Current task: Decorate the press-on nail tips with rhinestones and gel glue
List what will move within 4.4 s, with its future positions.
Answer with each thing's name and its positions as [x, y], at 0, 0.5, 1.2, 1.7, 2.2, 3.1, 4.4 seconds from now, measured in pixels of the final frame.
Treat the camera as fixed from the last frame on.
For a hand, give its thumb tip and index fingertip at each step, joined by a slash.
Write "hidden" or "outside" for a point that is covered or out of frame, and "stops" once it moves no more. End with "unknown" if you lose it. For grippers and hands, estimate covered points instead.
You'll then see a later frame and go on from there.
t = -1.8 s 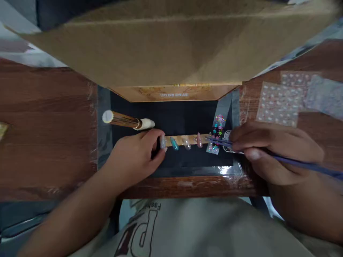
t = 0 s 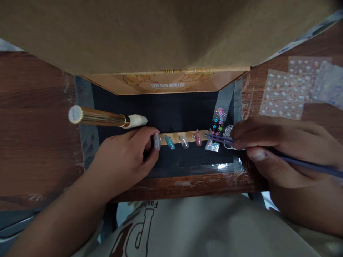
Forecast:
purple tweezers: [273, 155] [271, 155] [277, 148] [271, 153] [271, 154] stops
right hand: [244, 151]/[237, 154] [246, 150]/[237, 154] [267, 140]/[252, 145] [249, 154]/[240, 156] unknown

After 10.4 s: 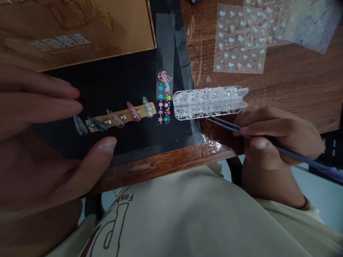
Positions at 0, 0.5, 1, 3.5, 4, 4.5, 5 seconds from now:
purple tweezers: hidden [260, 157] [279, 150] hidden hidden [300, 152] [299, 154]

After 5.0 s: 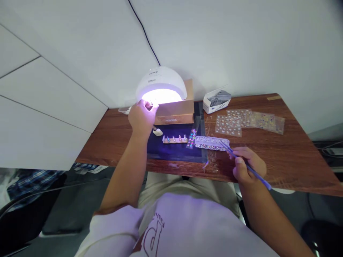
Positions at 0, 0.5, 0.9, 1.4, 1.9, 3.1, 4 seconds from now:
purple tweezers: [245, 164] [246, 164] [244, 164] [242, 161] [240, 161] [225, 158] [226, 157]
left hand: [155, 106]/[151, 108] [159, 106]/[156, 108] [154, 76]/[152, 69] unknown
right hand: [235, 159]/[231, 155] [235, 160]/[232, 156] [234, 159]/[230, 155] [233, 156]/[229, 153] [231, 157]/[228, 153] [217, 156]/[215, 156] [217, 154]/[215, 152]

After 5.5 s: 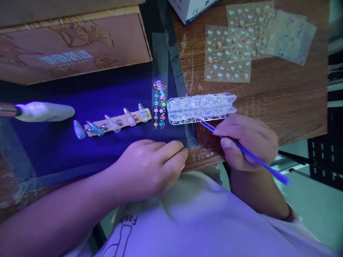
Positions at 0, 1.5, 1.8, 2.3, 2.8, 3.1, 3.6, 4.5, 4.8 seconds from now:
purple tweezers: [241, 149] [243, 154] [245, 155] [244, 157] [243, 152] [244, 152] [233, 160] [219, 157] [216, 154]
left hand: [182, 163]/[184, 155] [182, 167]/[183, 159] [183, 168]/[181, 164] [183, 177]/[185, 165] [181, 181]/[180, 175] [178, 167]/[178, 164] [170, 151]/[171, 134] [168, 151]/[170, 131] [168, 152]/[168, 133]
right hand: [219, 140]/[214, 140] [221, 142]/[217, 143] [223, 143]/[217, 142] [223, 144]/[216, 145] [222, 143]/[216, 143] [223, 144]/[217, 142] [212, 154]/[206, 151] [194, 144]/[190, 144] [194, 144]/[189, 143]

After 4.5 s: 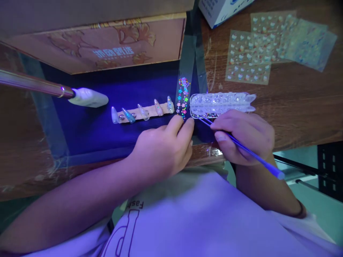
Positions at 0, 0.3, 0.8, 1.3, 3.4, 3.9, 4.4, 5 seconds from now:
purple tweezers: [240, 146] [237, 144] [238, 144] [239, 144] hidden [240, 155] hidden [191, 134]
left hand: [187, 141]/[189, 123] [187, 141]/[187, 125] [188, 141]/[187, 124] [186, 142]/[187, 127] [191, 154]/[185, 154] [105, 145]/[90, 123] [135, 129]/[122, 112] [143, 127]/[132, 112]

